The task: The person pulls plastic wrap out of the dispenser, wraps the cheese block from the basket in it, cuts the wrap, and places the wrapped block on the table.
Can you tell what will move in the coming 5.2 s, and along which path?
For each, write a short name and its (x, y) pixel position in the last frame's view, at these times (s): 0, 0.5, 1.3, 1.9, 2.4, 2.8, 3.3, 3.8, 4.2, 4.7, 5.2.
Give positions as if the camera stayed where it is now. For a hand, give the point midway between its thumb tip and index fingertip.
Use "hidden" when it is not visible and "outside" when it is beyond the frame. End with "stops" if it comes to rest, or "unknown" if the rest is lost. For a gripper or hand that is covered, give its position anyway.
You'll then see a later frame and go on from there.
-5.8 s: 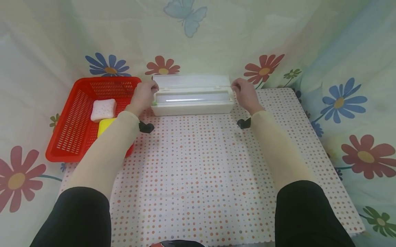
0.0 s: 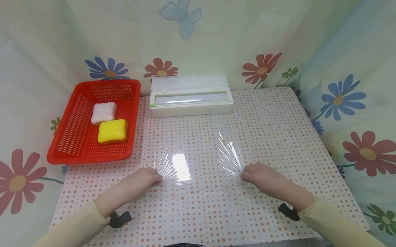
left hand: (168, 185) (171, 185) (168, 188) (167, 191) (164, 194) (163, 194) (161, 179) (122, 123) (118, 121) (124, 128) (126, 130)
right hand: (255, 180) (248, 180) (246, 183) (245, 185) (246, 185) (247, 187) (247, 180) (245, 164) (248, 162) (251, 163) (253, 164)

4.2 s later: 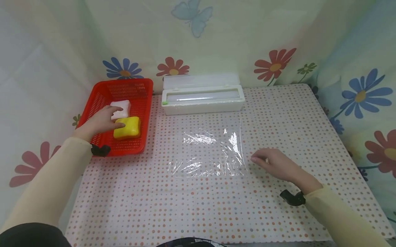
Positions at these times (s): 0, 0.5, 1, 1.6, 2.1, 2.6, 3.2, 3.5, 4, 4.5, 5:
yellow cheese block: (127, 128) (127, 127) (127, 127) (126, 126) (112, 107) (131, 93) (182, 107) (197, 122) (201, 137) (207, 142) (206, 142)
left hand: (131, 118) (137, 125) (139, 127) (135, 125) (120, 106) (140, 93) (192, 108) (208, 121) (214, 137) (219, 142) (217, 141)

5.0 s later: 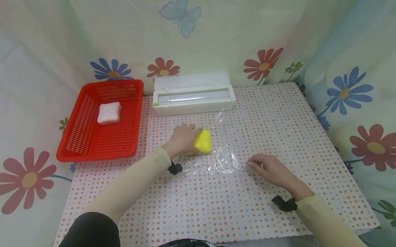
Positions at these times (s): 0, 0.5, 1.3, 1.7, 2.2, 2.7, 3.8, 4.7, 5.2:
clear plastic wrap sheet: (200, 143) (200, 143) (200, 143) (198, 142) (199, 138) (198, 135) stops
left hand: (210, 141) (184, 153) (173, 176) (173, 173) (171, 165) (169, 152) (171, 142) (175, 147) (175, 147)
right hand: (255, 164) (251, 167) (246, 172) (246, 170) (250, 161) (249, 149) (246, 139) (241, 142) (242, 142)

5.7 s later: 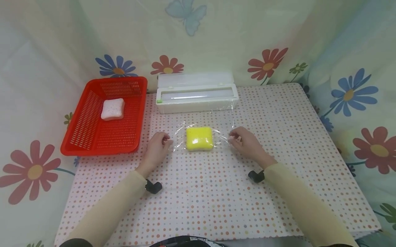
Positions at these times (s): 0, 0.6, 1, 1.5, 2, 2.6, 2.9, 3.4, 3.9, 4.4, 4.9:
clear plastic wrap sheet: (199, 132) (199, 133) (199, 130) (198, 124) (198, 118) (198, 114) stops
yellow cheese block: (199, 139) (199, 139) (199, 136) (198, 127) (198, 118) (197, 114) stops
left hand: (180, 140) (200, 143) (200, 139) (197, 126) (195, 114) (194, 110) (192, 111) (191, 111) (192, 112) (171, 101) (172, 98)
right hand: (238, 138) (216, 144) (215, 139) (215, 126) (217, 111) (217, 107) (218, 107) (223, 108) (220, 109) (224, 109) (224, 111)

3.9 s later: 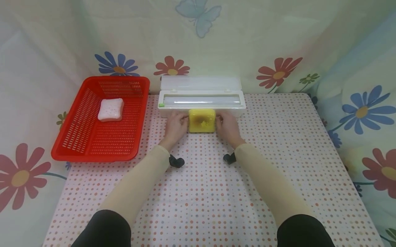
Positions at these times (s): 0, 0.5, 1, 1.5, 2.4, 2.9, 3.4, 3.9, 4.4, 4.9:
green sliding cutter: (161, 105) (161, 105) (161, 105) (161, 105) (160, 104) (161, 103) (243, 106) stops
left hand: (196, 117) (174, 105) (175, 101) (175, 101) (175, 103) (174, 103) (176, 103) (175, 104) (174, 118) (198, 122)
right hand: (225, 116) (230, 116) (230, 118) (221, 102) (169, 105) (170, 105) (251, 107) (262, 107) (243, 122) (226, 124)

